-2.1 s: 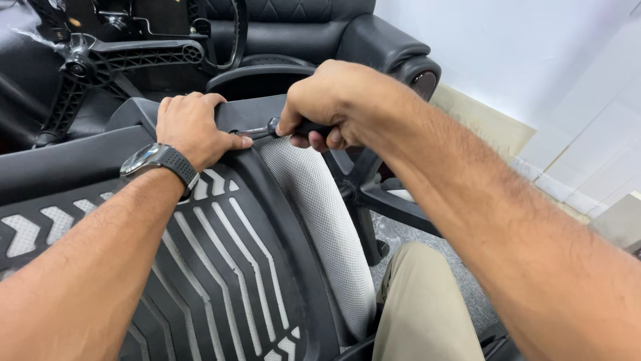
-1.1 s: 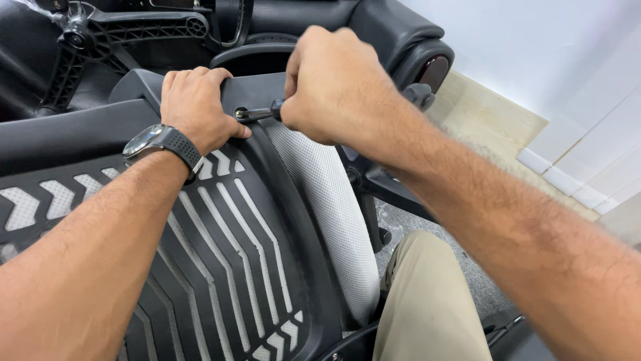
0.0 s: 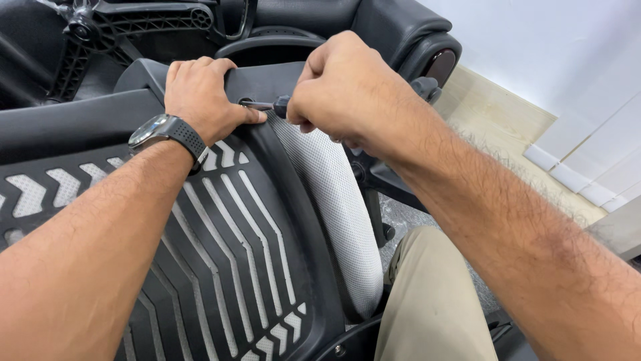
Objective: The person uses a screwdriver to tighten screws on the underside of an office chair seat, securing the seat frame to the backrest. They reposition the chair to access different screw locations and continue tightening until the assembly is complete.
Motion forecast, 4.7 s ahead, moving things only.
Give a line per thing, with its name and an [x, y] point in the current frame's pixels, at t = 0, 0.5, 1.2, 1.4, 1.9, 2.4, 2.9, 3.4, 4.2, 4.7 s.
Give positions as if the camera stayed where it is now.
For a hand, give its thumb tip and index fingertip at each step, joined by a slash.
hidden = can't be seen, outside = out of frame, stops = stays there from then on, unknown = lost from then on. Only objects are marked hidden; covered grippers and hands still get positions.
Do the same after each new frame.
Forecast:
black-handled screwdriver: [284, 106] [286, 93] [293, 109] [291, 94] [288, 89] [293, 86] [279, 93] [288, 102] [294, 101] [285, 88]
right hand: [304, 116]/[313, 115] [315, 97]/[308, 79] [302, 126]/[318, 120] [321, 103]/[321, 83] [299, 82]/[312, 89] [317, 89]/[323, 71] [309, 100]/[298, 73] [295, 116]/[318, 116] [306, 97]/[317, 114] [311, 89]/[304, 70]

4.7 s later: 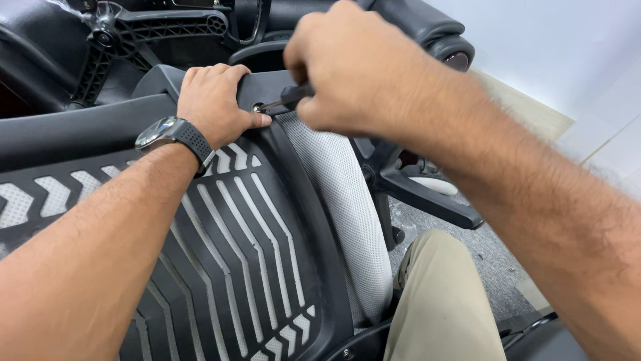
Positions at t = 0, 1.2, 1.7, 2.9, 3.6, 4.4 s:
black-handled screwdriver: [295, 97] [307, 110] [302, 108] [288, 113] [292, 136] [307, 110]
left hand: [269, 120]/[246, 71] [269, 121]/[247, 74] [270, 119]/[246, 73] [273, 118]/[247, 74] [257, 127]/[245, 69] [249, 131]/[245, 71]
right hand: [321, 98]/[314, 79] [323, 107]/[332, 124] [328, 119]/[326, 100] [318, 110]/[324, 109] [288, 145]/[300, 157] [327, 117]/[335, 107]

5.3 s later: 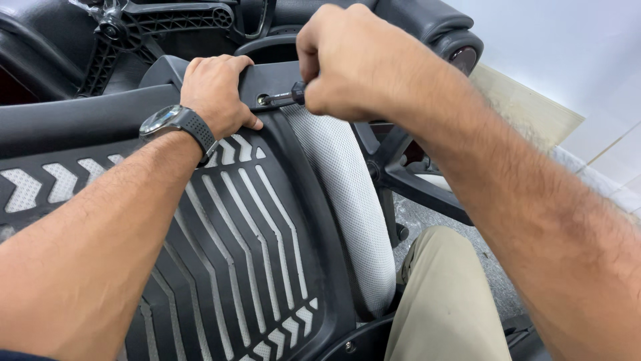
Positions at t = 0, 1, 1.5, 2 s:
black-handled screwdriver: [301, 93] [261, 239] [450, 238] [522, 283]
left hand: [260, 125]/[247, 61] [234, 234]/[223, 207] [380, 245]/[374, 230] [400, 239]/[397, 216]
right hand: [330, 99]/[320, 84] [276, 239]/[264, 241] [463, 245]/[442, 240] [527, 290]/[517, 293]

